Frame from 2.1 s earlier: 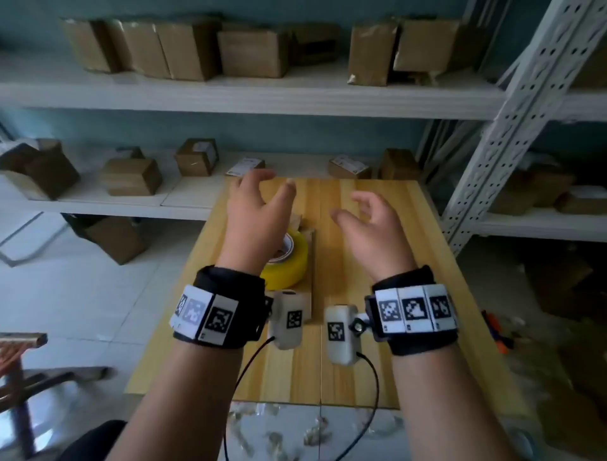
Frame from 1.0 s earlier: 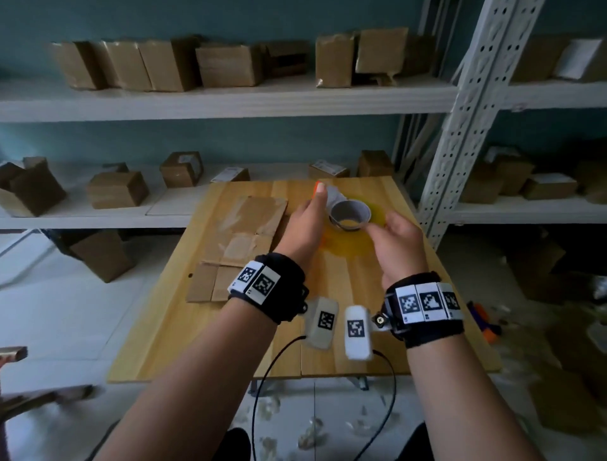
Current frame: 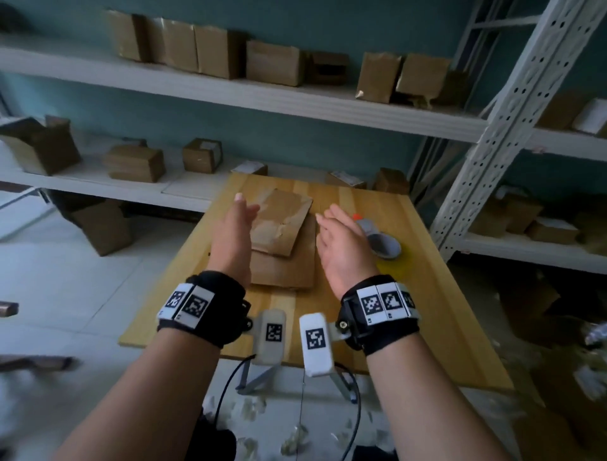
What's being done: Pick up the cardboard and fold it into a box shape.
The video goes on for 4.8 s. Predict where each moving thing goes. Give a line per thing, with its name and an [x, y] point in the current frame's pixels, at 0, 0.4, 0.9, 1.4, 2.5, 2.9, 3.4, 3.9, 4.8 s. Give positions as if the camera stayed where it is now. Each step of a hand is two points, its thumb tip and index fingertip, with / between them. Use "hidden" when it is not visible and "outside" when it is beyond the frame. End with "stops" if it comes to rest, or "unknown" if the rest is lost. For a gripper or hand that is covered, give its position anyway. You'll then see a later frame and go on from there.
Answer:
small brown cardboard box: [279, 222] [279, 222] [287, 227] [288, 223] [285, 219] [291, 222] [291, 225] [299, 224] [334, 223]
left hand: [241, 198]/[264, 206] [225, 192]/[243, 211] [277, 219]/[260, 210] [278, 219]/[239, 214] [272, 216]/[266, 200] [290, 221]/[279, 207] [288, 217]/[282, 213] [272, 211]/[270, 210] [301, 229]/[294, 216]
right hand: [312, 220]/[328, 211] [291, 226]/[294, 226] [298, 223]/[313, 218] [314, 238]/[324, 215] [315, 244]/[314, 214] [324, 241]/[321, 229] [329, 240]/[322, 225] [335, 236]/[338, 226] [358, 238]/[372, 233]

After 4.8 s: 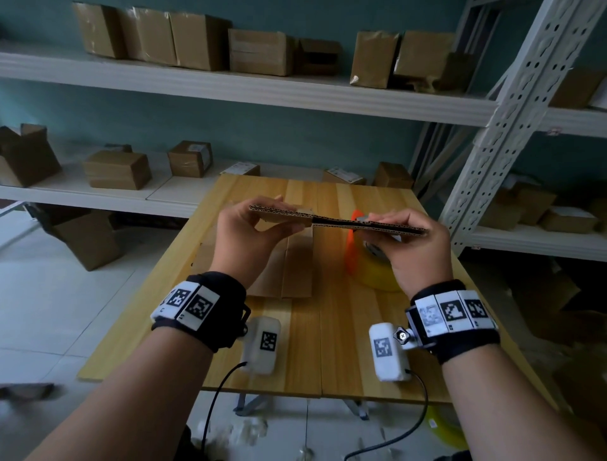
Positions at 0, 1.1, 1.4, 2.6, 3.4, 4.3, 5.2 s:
small brown cardboard box: [334, 221] [327, 219] [329, 218] [342, 212] [346, 216] [348, 223] [350, 235]
left hand: [296, 229]/[287, 215] [309, 230]/[277, 207] [317, 238]/[279, 199] [303, 190]/[291, 166] [305, 197]/[300, 179] [308, 206]/[301, 184] [313, 225]/[315, 194]
right hand: [363, 237]/[379, 230] [357, 235]/[368, 222] [356, 238]/[369, 206] [342, 243]/[383, 185] [403, 208]/[389, 200] [388, 218]/[384, 197] [379, 228]/[382, 210]

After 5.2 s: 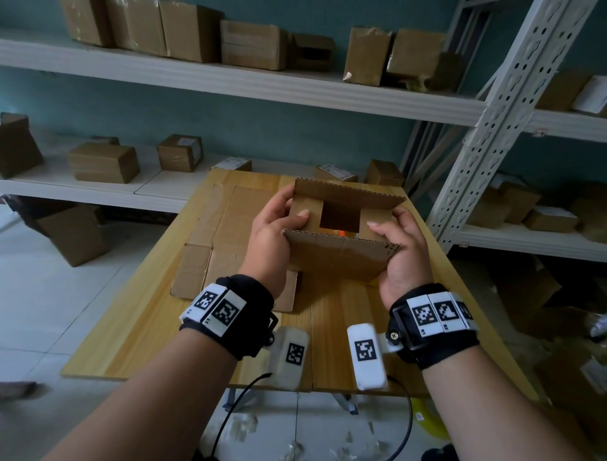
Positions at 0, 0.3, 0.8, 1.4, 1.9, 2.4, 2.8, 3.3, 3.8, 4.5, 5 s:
small brown cardboard box: [341, 230] [341, 229] [339, 235] [339, 237] [339, 242] [339, 248] [341, 246] [330, 248] [332, 245] [333, 258] [338, 285]
left hand: [305, 220]/[307, 189] [290, 208]/[296, 177] [276, 180]/[308, 176] [294, 216]/[300, 172] [250, 178]/[305, 198] [252, 180]/[309, 212] [330, 210]/[309, 209] [306, 204]/[296, 202] [296, 202]/[297, 182] [295, 202]/[292, 184] [308, 226]/[318, 217]
right hand: [371, 224]/[373, 206] [370, 223]/[376, 199] [379, 218]/[376, 197] [379, 231]/[378, 193] [397, 223]/[373, 206] [420, 209]/[372, 233] [416, 204]/[373, 227] [350, 220]/[354, 206] [366, 220]/[365, 208] [361, 230]/[362, 213] [363, 250]/[360, 237]

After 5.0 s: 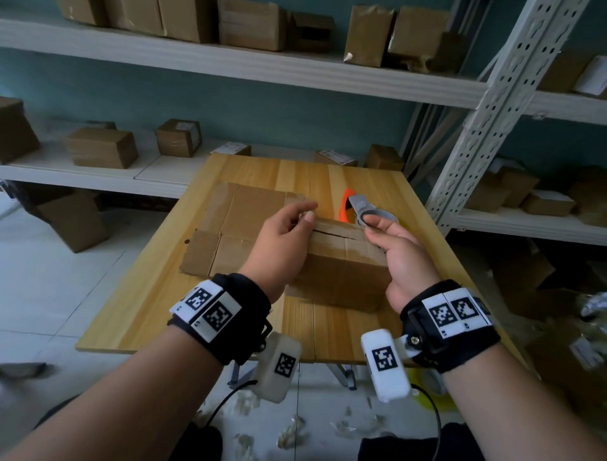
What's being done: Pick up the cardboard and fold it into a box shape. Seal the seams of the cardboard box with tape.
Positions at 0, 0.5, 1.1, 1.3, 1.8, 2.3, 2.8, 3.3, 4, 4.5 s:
orange tape dispenser with yellowish roll: [365, 211] [365, 211] [365, 211] [430, 241] [440, 245] [506, 229] outside hidden hidden hidden
small brown cardboard box: [340, 263] [351, 263] [360, 263] [359, 266] [364, 255] [362, 246] [365, 254] stops
left hand: [310, 207]/[320, 198] [328, 214]/[335, 211] [363, 262]/[343, 220] [361, 266]/[340, 222] [358, 247]/[333, 212] [345, 233]/[326, 189] [333, 200]/[331, 189] [395, 218]/[388, 199] [401, 265]/[400, 234] [386, 236]/[395, 254]
right hand: [364, 231]/[361, 218] [379, 224]/[368, 213] [412, 199]/[388, 220] [413, 217]/[411, 231] [398, 243]/[414, 247] [499, 202]/[475, 219] [486, 192]/[485, 199] [500, 235]/[499, 226] [465, 278]/[452, 258] [447, 292]/[441, 276]

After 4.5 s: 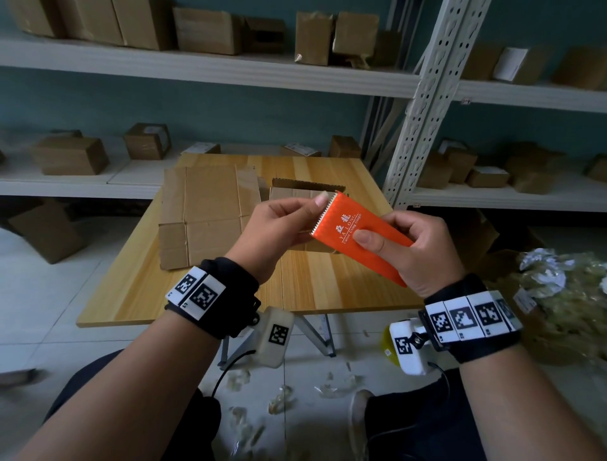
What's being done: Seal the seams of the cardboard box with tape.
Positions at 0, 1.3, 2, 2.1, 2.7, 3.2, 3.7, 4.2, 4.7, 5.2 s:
orange tape dispenser with yellowish roll: [365, 238] [335, 250] [348, 258] [350, 262] [366, 257] [377, 250] [385, 244] [389, 241] [386, 243] [386, 246]
strip of clear tape: hidden hidden [275, 219] [273, 220] [264, 215] [297, 207] [357, 231] [360, 227] [362, 228] [360, 233]
left hand: [322, 201]/[333, 216] [298, 214]/[304, 227] [231, 191]/[237, 199] [224, 192]/[231, 201] [188, 175]/[197, 183] [241, 180]/[242, 192] [355, 254]/[355, 263] [362, 244]/[362, 248] [362, 243]/[363, 239] [364, 246]/[355, 255]
right hand: [363, 234]/[367, 228] [335, 241]/[357, 244] [349, 253]/[371, 254] [351, 258]/[372, 256] [364, 259]/[381, 254] [367, 246]/[394, 250] [372, 232]/[404, 245] [374, 226]/[404, 246] [371, 224]/[401, 250] [368, 228]/[400, 250]

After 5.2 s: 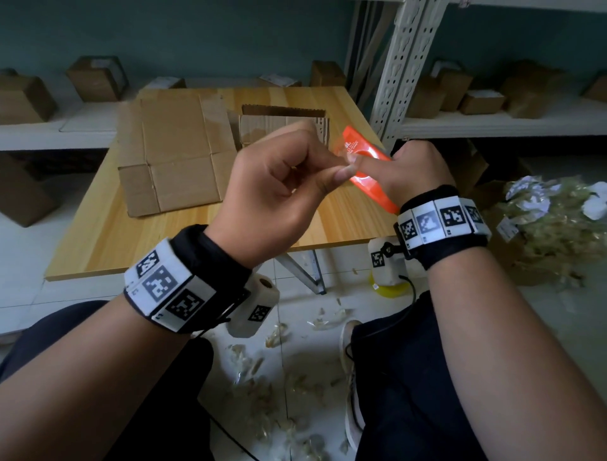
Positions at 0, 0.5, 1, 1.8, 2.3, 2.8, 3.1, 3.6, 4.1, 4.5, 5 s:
orange tape dispenser with yellowish roll: [370, 169] [379, 183] [355, 184] [395, 169] stops
strip of clear tape: [341, 157] [294, 145] [287, 153] [261, 129] [262, 134] [270, 123] [269, 131] [275, 124] [283, 54] [285, 98] [285, 109]
left hand: [344, 165]/[334, 176] [284, 120]/[281, 128] [265, 111]/[273, 122] [251, 104]/[259, 106] [263, 107]/[266, 113] [236, 101]/[241, 105] [214, 91]/[218, 95] [206, 91]/[212, 98] [222, 27]/[228, 29] [231, 75]/[231, 74] [227, 88]/[229, 88]
right hand: [352, 154]/[387, 177] [361, 170]/[379, 169] [349, 155]/[355, 149] [289, 156]/[280, 156] [293, 154]/[290, 162] [315, 136]/[299, 145] [323, 141]/[325, 147] [336, 129]/[347, 123] [337, 67]/[343, 71] [325, 95]/[351, 85] [318, 97]/[354, 85]

